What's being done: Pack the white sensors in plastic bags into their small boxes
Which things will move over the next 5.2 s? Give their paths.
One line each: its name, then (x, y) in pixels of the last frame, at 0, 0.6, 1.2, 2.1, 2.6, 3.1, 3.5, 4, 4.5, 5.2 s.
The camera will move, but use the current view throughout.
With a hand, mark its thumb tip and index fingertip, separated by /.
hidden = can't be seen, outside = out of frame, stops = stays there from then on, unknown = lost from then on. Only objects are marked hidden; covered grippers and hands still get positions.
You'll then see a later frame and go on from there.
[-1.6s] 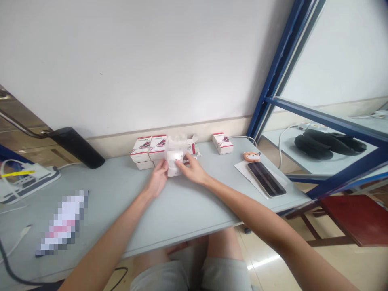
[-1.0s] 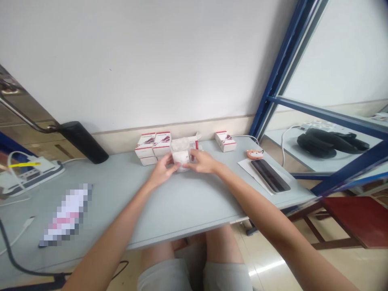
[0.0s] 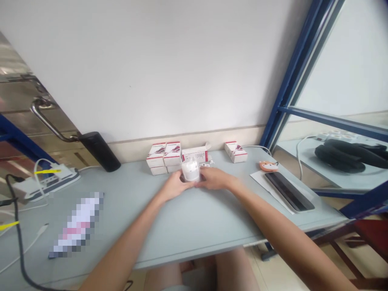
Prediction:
white sensor in plastic bag: (190, 171) (179, 161) (192, 164) (189, 160) (193, 162) (231, 138) (189, 156) (189, 167) hidden hidden
small red and white box: (195, 155) (195, 155) (195, 155) (195, 155) (195, 155) (207, 149) (189, 172) (187, 172) (184, 171) (185, 169)
small white mounting bracket: (206, 164) (206, 164) (206, 164) (206, 164) (206, 164) (206, 164) (206, 164) (198, 165) (187, 166) (191, 167)
left hand: (198, 184)/(196, 174) (184, 162)/(183, 155) (190, 173)/(185, 160) (178, 160)/(186, 171) unknown
right hand: (196, 186)/(199, 179) (192, 164)/(192, 157) (204, 154)/(207, 160) (202, 153)/(204, 159) (186, 178)/(195, 143) (221, 142)/(239, 129) (194, 165)/(191, 156) (207, 167)/(204, 166) (196, 168)/(190, 168) (211, 163)/(209, 161)

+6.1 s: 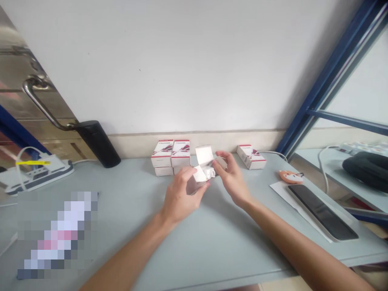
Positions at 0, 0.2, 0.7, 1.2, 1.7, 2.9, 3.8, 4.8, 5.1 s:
small red and white box: (204, 175) (204, 175) (204, 179) (201, 178) (200, 177) (158, 143) (164, 141) stops
small red and white box: (251, 157) (251, 157) (251, 157) (251, 157) (251, 157) (251, 157) (189, 173) (214, 185) (207, 176)
left hand: (205, 183)/(196, 170) (205, 184)/(193, 166) (200, 180)/(205, 166) (198, 177)/(194, 163) (195, 175)/(196, 163) (159, 155)/(157, 149) (202, 172)/(191, 161) (208, 193)/(222, 189) (208, 186)/(215, 175)
right hand: (214, 160)/(216, 155) (221, 157)/(213, 157) (212, 165)/(210, 157) (213, 165)/(211, 161) (209, 171)/(208, 164) (169, 154)/(159, 145) (209, 169)/(198, 161) (216, 156)/(215, 164) (221, 160)/(217, 156)

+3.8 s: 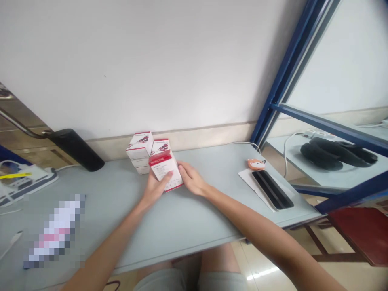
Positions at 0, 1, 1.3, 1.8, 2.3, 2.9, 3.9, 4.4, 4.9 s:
small red and white box: (166, 172) (181, 180) (175, 174) (170, 170) (170, 177) (178, 171) (166, 182) stops
clear plastic bag: hidden hidden hidden hidden hidden hidden (180, 164) (178, 160) (171, 166)
left hand: (174, 171)/(168, 162) (181, 188)/(188, 185) (180, 182)/(183, 174) (176, 180)/(170, 176) (174, 183)/(185, 180) (179, 179)/(178, 164) (175, 174)/(172, 162) (165, 168)/(168, 160) (164, 169)/(158, 175)
right hand: (180, 168)/(173, 162) (184, 157)/(185, 163) (187, 161)/(186, 157) (189, 164)/(179, 165) (179, 168)/(181, 166) (190, 158)/(190, 160) (193, 150)/(191, 151) (173, 171)/(178, 163) (191, 151)/(182, 158)

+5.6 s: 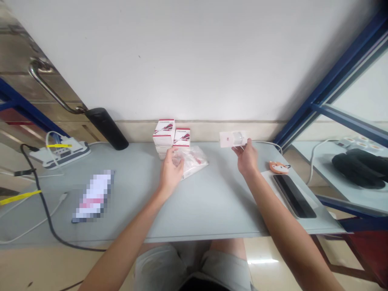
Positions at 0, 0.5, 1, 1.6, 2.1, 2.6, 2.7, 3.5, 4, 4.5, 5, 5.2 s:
white sensor with antenna: (233, 139) (223, 145) (202, 158) (200, 160) (191, 156) (193, 162) (192, 161) (186, 155) (192, 154) (223, 139) (223, 160) (215, 169)
left hand: (183, 159)/(179, 150) (180, 159)/(177, 151) (197, 169)/(192, 150) (197, 169)/(195, 154) (186, 158)/(187, 148) (189, 163)/(187, 156) (187, 161)/(186, 154) (180, 156)/(181, 149) (188, 160)/(186, 146) (190, 165)/(187, 147) (187, 162)/(189, 154) (186, 162)/(192, 158)
right hand: (249, 136)/(241, 140) (235, 140)/(230, 142) (222, 144)/(210, 149) (247, 131)/(235, 141) (255, 130)/(245, 134) (254, 131)/(252, 138) (254, 131)/(252, 138) (224, 152)/(220, 141) (210, 153)/(208, 141) (231, 139)/(236, 132) (222, 149)/(218, 150) (212, 158)/(212, 161)

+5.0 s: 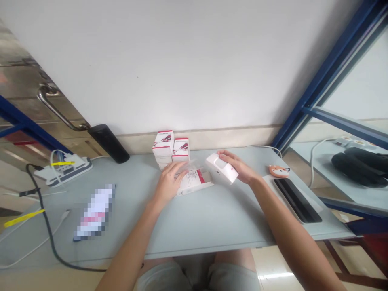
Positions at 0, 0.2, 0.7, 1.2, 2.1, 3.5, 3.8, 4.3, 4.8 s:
white sensor with antenna: (222, 168) (214, 177) (212, 175) (208, 171) (193, 167) (193, 168) (177, 161) (183, 166) (191, 166)
clear plastic bag: (189, 171) (190, 172) (195, 172) (194, 170) (194, 158) (194, 165) (174, 160) (184, 166) (191, 166)
left hand: (186, 171)/(189, 164) (186, 172)/(191, 168) (186, 174)/(193, 169) (188, 176)/(186, 174) (188, 174)/(189, 170) (195, 179)/(191, 169) (174, 161)/(177, 155) (184, 167)/(185, 160) (188, 173)/(184, 161)
right hand: (220, 157)/(217, 158) (211, 166)/(211, 169) (209, 164)/(208, 168) (210, 158)/(210, 164) (201, 174)/(208, 164) (194, 182)/(195, 173) (208, 164)/(206, 160) (206, 164)/(201, 160) (207, 162)/(208, 164)

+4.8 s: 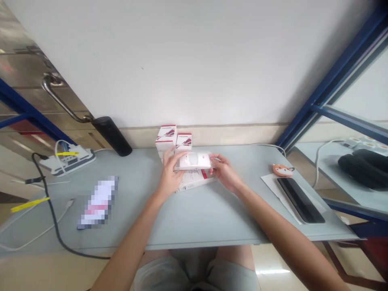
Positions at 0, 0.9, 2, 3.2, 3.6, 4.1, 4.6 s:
small red and white box: (194, 178) (194, 178) (194, 178) (193, 170) (193, 166) (194, 165) (199, 170)
white sensor with antenna: (194, 161) (193, 166) (185, 175) (211, 158) (207, 156) hidden hidden
clear plastic bag: (194, 161) (193, 166) (185, 174) (211, 157) (207, 154) hidden hidden
left hand: (191, 167)/(187, 155) (183, 162)/(185, 152) unknown
right hand: (210, 157)/(212, 159) (210, 159)/(206, 159) (195, 186)/(203, 165) (206, 168)/(215, 149) (206, 165)/(213, 149) (201, 175)/(196, 165) (205, 171)/(202, 164)

